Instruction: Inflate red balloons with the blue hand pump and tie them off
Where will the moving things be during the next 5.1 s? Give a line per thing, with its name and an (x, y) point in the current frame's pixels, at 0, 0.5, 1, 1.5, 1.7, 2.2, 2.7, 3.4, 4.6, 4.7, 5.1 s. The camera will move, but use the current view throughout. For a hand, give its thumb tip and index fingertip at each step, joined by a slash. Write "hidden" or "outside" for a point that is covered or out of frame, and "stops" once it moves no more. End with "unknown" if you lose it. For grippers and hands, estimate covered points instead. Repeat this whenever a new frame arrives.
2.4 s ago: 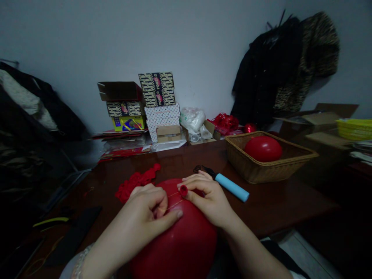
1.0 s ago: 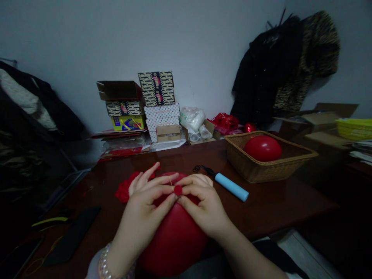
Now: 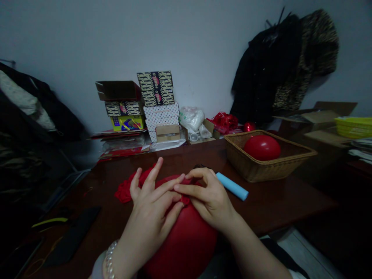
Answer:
thin rubber band: (180, 189) (186, 193) (190, 199) (187, 199) (186, 197) (187, 197) (186, 195) (186, 198) hidden hidden (182, 194)
right hand: (190, 192)/(175, 187) (190, 191)/(182, 191) (193, 190)/(189, 191) (191, 190)/(189, 190) (193, 191)/(191, 193) (193, 193)/(190, 194) (194, 186)/(191, 184) (192, 195)/(194, 204) (188, 191)/(177, 191) (187, 192)/(175, 194) (185, 188)/(174, 185)

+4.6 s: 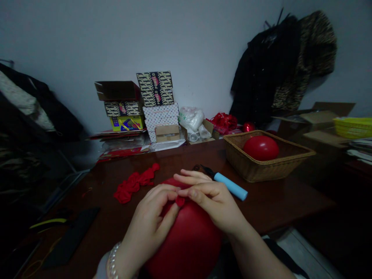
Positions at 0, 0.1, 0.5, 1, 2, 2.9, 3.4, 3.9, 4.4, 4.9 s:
thin rubber band: hidden hidden (183, 195) (180, 201) hidden (178, 202) hidden hidden hidden hidden
left hand: (176, 205)/(181, 201) (176, 205)/(181, 201) (172, 201)/(178, 198) (174, 201)/(173, 201) (174, 203)/(176, 199) (167, 195)/(167, 200) (173, 205)/(179, 204) (174, 204)/(179, 201) (174, 202)/(178, 202) (176, 201)/(177, 207)
right hand: (188, 192)/(178, 191) (187, 193)/(176, 195) (185, 188)/(175, 186) (178, 207)/(175, 198) (182, 205)/(180, 205) (180, 205)/(179, 207) (183, 201)/(181, 202) (182, 203)/(181, 202) (179, 205)/(182, 204) (178, 205)/(182, 204)

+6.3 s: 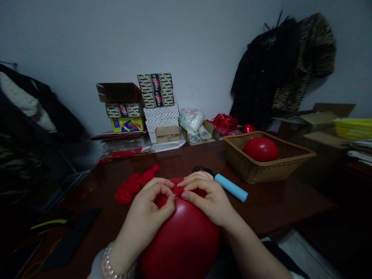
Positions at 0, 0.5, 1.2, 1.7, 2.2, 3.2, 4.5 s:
inflated red balloon: (180, 231) (180, 233) (179, 233) (180, 233) (178, 234) (159, 185) (302, 128)
left hand: (173, 195)/(172, 201) (177, 195)/(177, 197) (176, 196)/(174, 194) (176, 196)/(176, 192) (171, 205)/(177, 202) (105, 189)/(106, 187) (298, 165)/(284, 120)
right hand: (183, 193)/(182, 194) (183, 190)/(184, 193) (179, 199)/(180, 198) (183, 193)/(181, 197) (175, 206)/(175, 193) (189, 201)/(199, 161) (339, 175)/outside

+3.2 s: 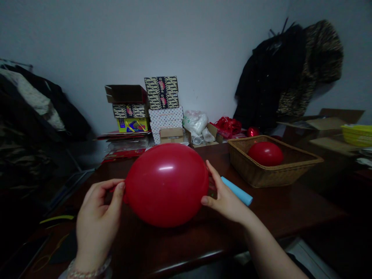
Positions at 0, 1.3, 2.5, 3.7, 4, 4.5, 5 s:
inflated red balloon: (167, 184) (312, 132) (229, 131) stops
left hand: (123, 185)/(123, 182) (309, 168)/(296, 125) (286, 155)/(285, 131) (251, 193)/(250, 170) (229, 201)/(231, 189) (182, 217)/(186, 202) (139, 205)/(136, 195)
right hand: (201, 199)/(209, 162) (350, 179)/outside (332, 157)/(344, 137) (265, 195)/(257, 178) (238, 205)/(229, 196) (197, 212)/(193, 205) (171, 206)/(169, 203)

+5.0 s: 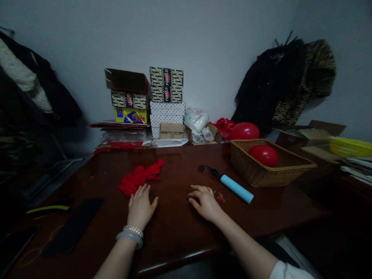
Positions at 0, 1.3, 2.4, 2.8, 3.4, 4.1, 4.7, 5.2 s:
deflated red balloon: hidden (155, 201) (176, 203) (176, 196) (165, 197) (167, 199) (155, 197) (152, 190)
left hand: (154, 197)/(149, 187) (152, 194)/(153, 193) (165, 194)/(162, 192) (179, 197)/(187, 203) (166, 195)/(168, 195) (174, 192)/(181, 189) (153, 189)/(160, 185) (151, 183)/(156, 179)
right hand: (191, 200)/(188, 196) (178, 202)/(175, 199) (182, 199)/(185, 203) (181, 195)/(181, 198) (177, 197)/(179, 206) (176, 197)/(173, 206) (214, 184)/(217, 177) (220, 182)/(223, 172)

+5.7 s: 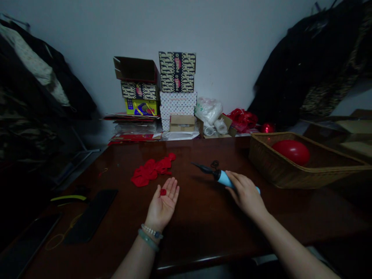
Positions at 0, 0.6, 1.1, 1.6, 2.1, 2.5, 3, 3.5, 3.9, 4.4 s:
deflated red balloon: (163, 192) (150, 195) (151, 195) (150, 198) (131, 202) (126, 194) (127, 194) (128, 194) (128, 194) (120, 198)
blue hand pump: (231, 181) (193, 202) (192, 203) (192, 209) (176, 231) (166, 218) (173, 217) (166, 224) (171, 220) (166, 220)
left hand: (161, 186)/(167, 178) (147, 189)/(154, 180) (146, 189)/(157, 182) (158, 187)/(168, 184) (143, 183)/(149, 189) (134, 179)/(138, 192) (143, 179)/(145, 178) (143, 182)/(147, 180) (137, 180)/(141, 186) (131, 181)/(134, 191)
right hand: (228, 187)/(226, 172) (198, 208)/(192, 194) (197, 210)/(189, 195) (197, 215)/(189, 197) (178, 241)/(175, 212) (171, 228)/(168, 202) (174, 220)/(172, 202) (170, 222)/(168, 204) (172, 225)/(171, 203) (169, 226)/(170, 203)

